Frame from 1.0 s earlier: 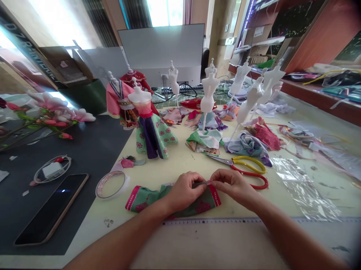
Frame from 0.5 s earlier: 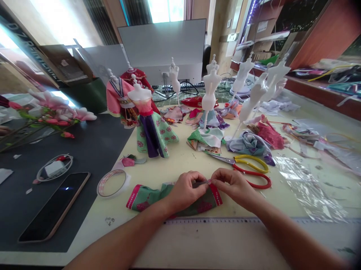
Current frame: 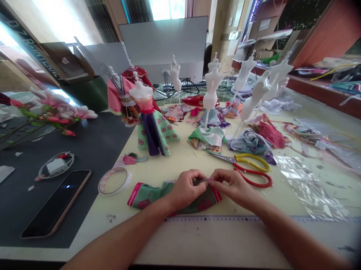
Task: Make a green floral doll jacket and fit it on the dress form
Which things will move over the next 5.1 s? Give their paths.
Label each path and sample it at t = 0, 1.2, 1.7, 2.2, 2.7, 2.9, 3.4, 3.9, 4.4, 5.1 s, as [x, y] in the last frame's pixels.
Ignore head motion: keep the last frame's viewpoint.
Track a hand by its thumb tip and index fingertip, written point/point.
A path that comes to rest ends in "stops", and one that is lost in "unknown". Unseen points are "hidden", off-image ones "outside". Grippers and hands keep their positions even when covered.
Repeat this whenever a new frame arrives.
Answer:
left hand: [208, 182]/[208, 185] [208, 181]/[207, 184] [207, 182]/[208, 183] [207, 184]/[209, 186] [207, 185]/[209, 187] [207, 182]/[209, 184] [208, 180]/[207, 183] [205, 177]/[205, 169] [206, 178]/[209, 178] [207, 178]/[208, 180]
right hand: [209, 181]/[211, 186] [216, 177]/[216, 181] [213, 181]/[210, 185] [213, 183]/[212, 187] [213, 183]/[212, 188] [213, 178]/[212, 182] [212, 177]/[210, 181] [213, 177]/[214, 181] [212, 178]/[211, 180] [213, 181]/[211, 185]

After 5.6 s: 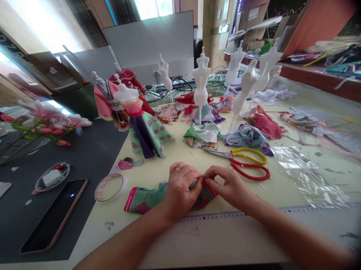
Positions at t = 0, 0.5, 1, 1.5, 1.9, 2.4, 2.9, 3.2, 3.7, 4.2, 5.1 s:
left hand: [201, 177]/[203, 180] [199, 176]/[201, 180] [198, 175]/[200, 181] [194, 173]/[195, 178] [232, 244]/[230, 244] [241, 268]/[232, 264] [199, 182]/[202, 183] [207, 192]/[206, 191] [217, 210]/[213, 206] [219, 216]/[216, 210] [219, 215]/[217, 206]
right hand: [208, 180]/[206, 184] [207, 180]/[206, 184] [207, 179]/[206, 182] [207, 177]/[208, 179] [208, 177]/[208, 179] [208, 177]/[208, 179] [219, 180]/[213, 173] [226, 181]/[223, 179] [228, 198]/[226, 201] [228, 201]/[221, 203] [227, 202]/[224, 207]

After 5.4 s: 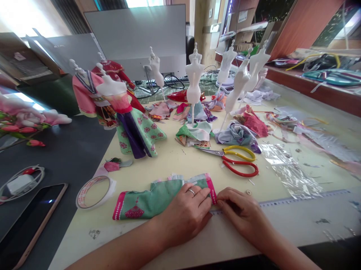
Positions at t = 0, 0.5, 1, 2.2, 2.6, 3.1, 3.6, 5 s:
left hand: [212, 213]/[213, 201] [213, 215]/[214, 194] [214, 217]/[214, 194] [187, 186]/[188, 189] [186, 184]/[187, 187] [188, 184]/[188, 187] [190, 185]/[190, 186] [192, 183]/[192, 184]
right hand: [221, 200]/[220, 206] [221, 199]/[219, 205] [219, 189]/[211, 187] [215, 184]/[209, 182] [202, 175]/[194, 178] [202, 181]/[196, 183] [202, 181]/[199, 185] [202, 181]/[199, 184]

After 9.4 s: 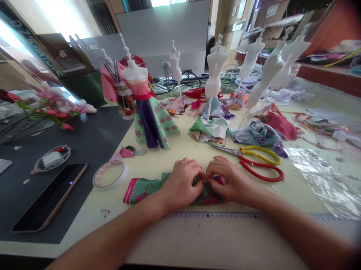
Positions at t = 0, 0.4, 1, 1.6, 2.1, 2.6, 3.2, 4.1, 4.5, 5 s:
right hand: [214, 180]/[212, 184] [212, 179]/[211, 184] [214, 178]/[212, 183] [214, 173]/[208, 170] [210, 181]/[207, 185] [210, 181]/[208, 185] [210, 181]/[208, 185] [212, 180]/[210, 186] stops

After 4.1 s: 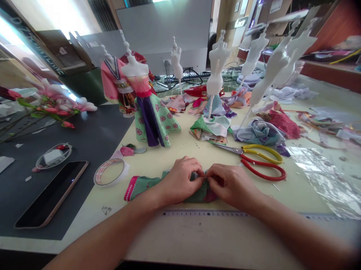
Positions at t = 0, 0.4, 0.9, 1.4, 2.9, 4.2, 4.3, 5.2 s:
small white tape backing strip: hidden hidden hidden hidden [214, 172] [208, 252] stops
right hand: [214, 179]/[211, 184] [216, 178]/[214, 183] [216, 179]/[214, 184] [211, 180]/[210, 181] [218, 173]/[218, 178] [229, 179]/[225, 177] [228, 180]/[225, 180] [232, 182]/[232, 186]

